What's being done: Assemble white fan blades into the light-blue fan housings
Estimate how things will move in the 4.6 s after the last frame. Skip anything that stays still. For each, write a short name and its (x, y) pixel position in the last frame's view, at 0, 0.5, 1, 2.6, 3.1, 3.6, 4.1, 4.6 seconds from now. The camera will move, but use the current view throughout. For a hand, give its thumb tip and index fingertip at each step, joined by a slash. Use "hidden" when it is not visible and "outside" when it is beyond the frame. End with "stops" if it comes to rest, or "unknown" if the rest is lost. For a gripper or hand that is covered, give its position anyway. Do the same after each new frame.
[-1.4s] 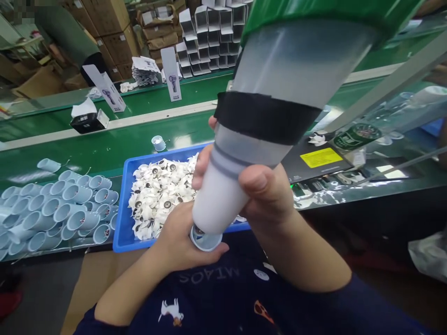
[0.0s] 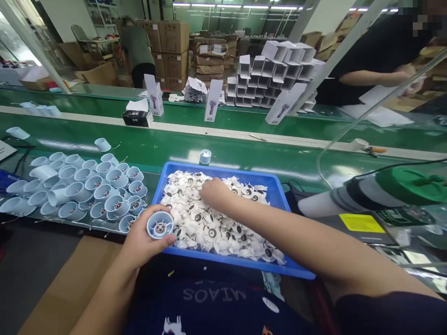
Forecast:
white dispenser bottle with green cap: (370, 193) (370, 193) (370, 193) hidden (365, 177) (385, 187) (425, 197) (425, 234)
light-blue fan housing: (160, 225) (188, 229) (195, 233) (263, 160) stops
light-blue fan housing: hidden hidden hidden (127, 160) (258, 254) (251, 256) (232, 243) (195, 218)
white fan blade: hidden (213, 215) (207, 223) hidden hidden hidden hidden hidden
left hand: (173, 234)/(166, 213) (197, 236)/(192, 209) (212, 228)/(211, 208) (134, 178)/(131, 155) (245, 263)/(263, 229) (269, 270)/(252, 247) (238, 264)/(236, 217) (207, 230)/(199, 201)
right hand: (200, 200)/(201, 195) (216, 211)/(206, 213) (205, 224)/(201, 222) unknown

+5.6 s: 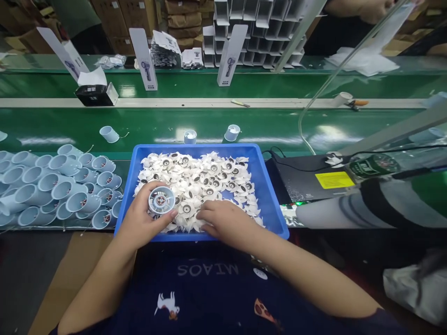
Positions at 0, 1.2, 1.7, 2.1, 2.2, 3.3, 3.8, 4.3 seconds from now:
white dispenser bottle with green cap: (381, 205) (381, 205) (381, 205) (372, 204) (380, 209) hidden (411, 120) (341, 190)
light-blue fan housing: (161, 202) (191, 218) (168, 120) (168, 131) stops
light-blue fan housing: (109, 134) (109, 134) (109, 134) (109, 134) (123, 146) (226, 237) (222, 226) (103, 210)
left hand: (174, 207)/(165, 187) (197, 222)/(197, 203) (171, 133)/(165, 122) (150, 128)/(145, 120) unknown
right hand: (203, 227)/(200, 223) (193, 219)/(190, 215) unknown

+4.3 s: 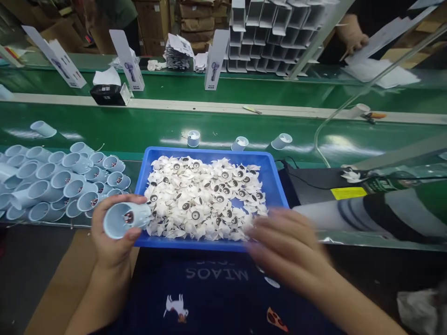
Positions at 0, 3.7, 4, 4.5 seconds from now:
white dispenser bottle with green cap: (374, 214) (415, 241) hidden hidden
light-blue fan housing: (126, 220) (214, 147) stops
light-blue fan housing: hidden (84, 218) (218, 227) (222, 264)
left hand: (142, 228)/(126, 199) (55, 187)/(111, 148) (236, 262)/(225, 209) (235, 264)/(230, 252)
right hand: (214, 205)/(217, 205) outside/(414, 182) unknown

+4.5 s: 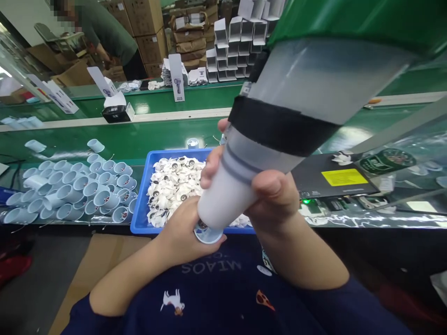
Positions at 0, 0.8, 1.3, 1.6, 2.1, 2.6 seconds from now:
white dispenser bottle with green cap: (283, 130) (275, 130) (345, 141) (352, 171) (333, 163) (333, 163)
light-blue fan housing: (208, 230) (209, 229) (168, 196) (140, 179) (135, 197) (146, 203)
left hand: (220, 231)/(212, 218) (221, 232)/(215, 214) (184, 214)/(173, 182) (149, 203)/(134, 185) (161, 212)/(151, 189) (170, 217)/(167, 193)
right hand: (253, 181)/(225, 165) (254, 170)/(227, 165) (326, 155)/(303, 128) (292, 190)/(282, 171) (213, 191)/(206, 192) (211, 187)/(204, 188)

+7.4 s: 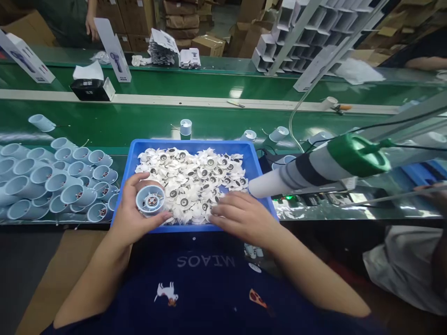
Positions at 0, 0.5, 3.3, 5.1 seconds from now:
white dispenser bottle with green cap: (321, 166) (321, 166) (336, 182) (366, 175)
light-blue fan housing: (150, 199) (155, 204) (167, 133) (167, 133)
light-blue fan housing: hidden hidden (35, 223) (134, 202)
left hand: (168, 211)/(148, 176) (169, 212)/(160, 186) (104, 200)/(71, 191) (140, 213)/(134, 183)
right hand: (215, 215)/(213, 214) (214, 206)/(211, 211) (354, 177)/(348, 157) (215, 209)/(207, 199)

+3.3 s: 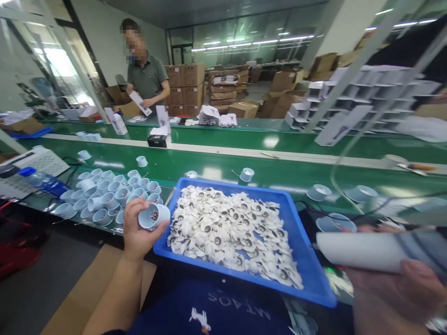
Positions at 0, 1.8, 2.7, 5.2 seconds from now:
white dispenser bottle with green cap: (391, 251) (422, 249) (422, 249) (373, 205)
light-blue fan housing: (153, 217) (195, 220) (198, 228) (216, 171)
left hand: (165, 217)/(149, 205) (185, 235)/(183, 209) (190, 249)/(191, 219) (225, 258)/(239, 233)
right hand: (404, 248)/(403, 228) (251, 252)/(242, 238) (256, 243)/(246, 240) (390, 215)/(312, 203)

